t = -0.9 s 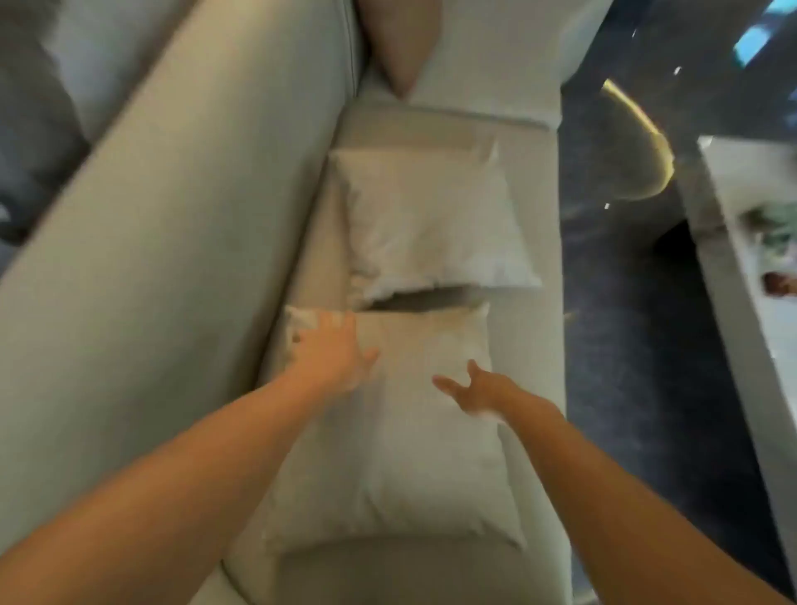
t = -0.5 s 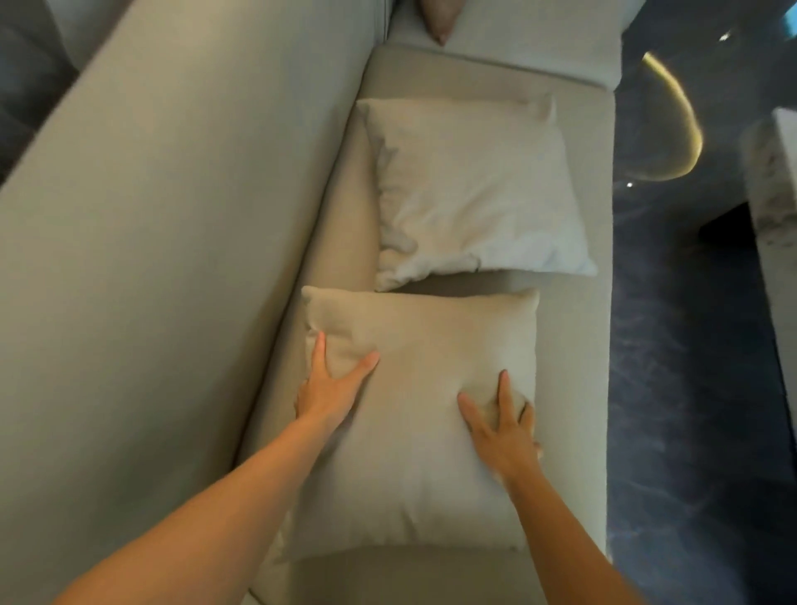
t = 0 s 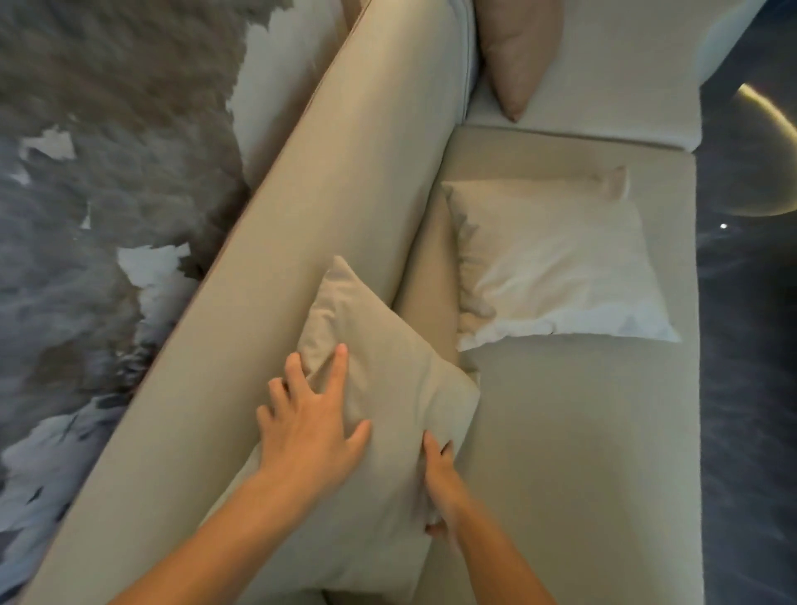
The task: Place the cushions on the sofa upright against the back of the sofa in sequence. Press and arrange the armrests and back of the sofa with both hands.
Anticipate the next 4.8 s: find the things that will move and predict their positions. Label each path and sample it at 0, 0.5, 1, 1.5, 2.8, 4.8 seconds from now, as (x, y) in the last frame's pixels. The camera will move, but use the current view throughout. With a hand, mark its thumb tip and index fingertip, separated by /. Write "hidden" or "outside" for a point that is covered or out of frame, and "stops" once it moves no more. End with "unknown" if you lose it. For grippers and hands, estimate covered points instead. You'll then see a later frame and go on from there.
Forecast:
beige square cushion: (361, 455) (337, 530) stops
off-white square cushion: (554, 259) (554, 259) (552, 255) (431, 196) (440, 226) (440, 226)
left hand: (369, 415)/(333, 342) (511, 267)/(473, 237) (524, 274)/(511, 240) (387, 231)/(418, 189) outside unknown
right hand: (425, 428)/(443, 435) (571, 262)/(602, 231) (567, 281)/(609, 256) (405, 226)/(409, 221) outside unknown

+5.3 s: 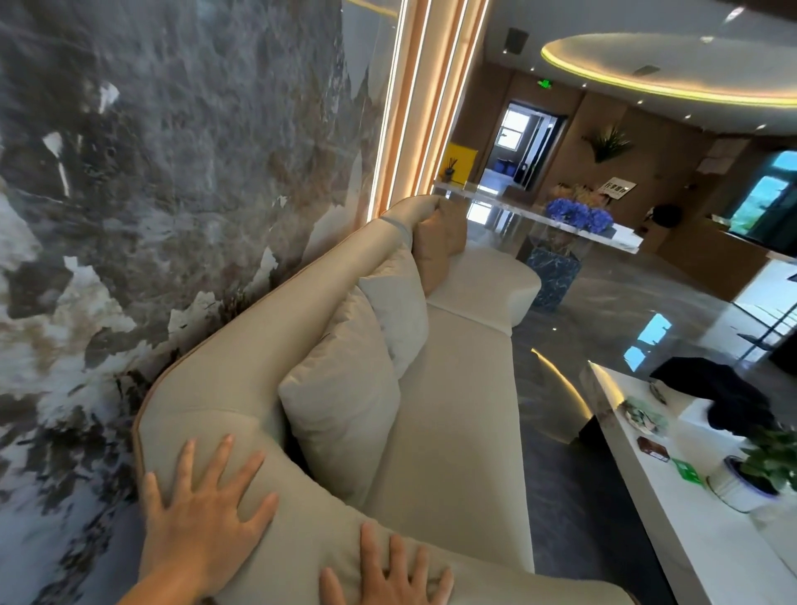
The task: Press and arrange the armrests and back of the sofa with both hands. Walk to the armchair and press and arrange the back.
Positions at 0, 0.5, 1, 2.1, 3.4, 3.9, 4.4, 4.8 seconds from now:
left hand: (275, 474)/(260, 431) (320, 489)/(307, 460) (335, 523)/(313, 483) outside unknown
right hand: (310, 572)/(358, 510) (320, 567)/(359, 522) outside/(377, 551) outside unknown

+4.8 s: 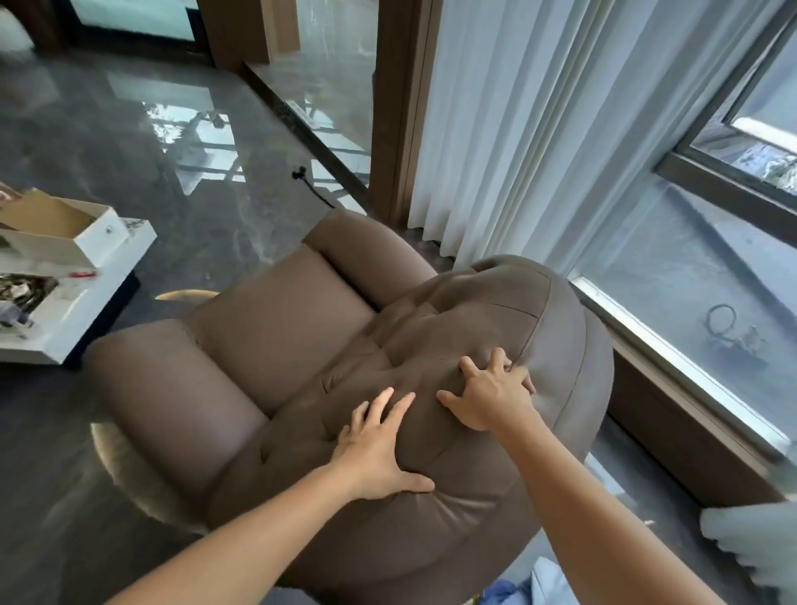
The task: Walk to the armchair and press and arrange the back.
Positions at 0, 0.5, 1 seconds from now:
brown leather armchair: (349, 387) (293, 417) (277, 399)
left hand: (431, 487)/(411, 391) (187, 556)/(248, 437) (138, 555)/(167, 435)
right hand: (439, 390)/(466, 370) (280, 498)/(319, 436) (161, 508)/(203, 426)

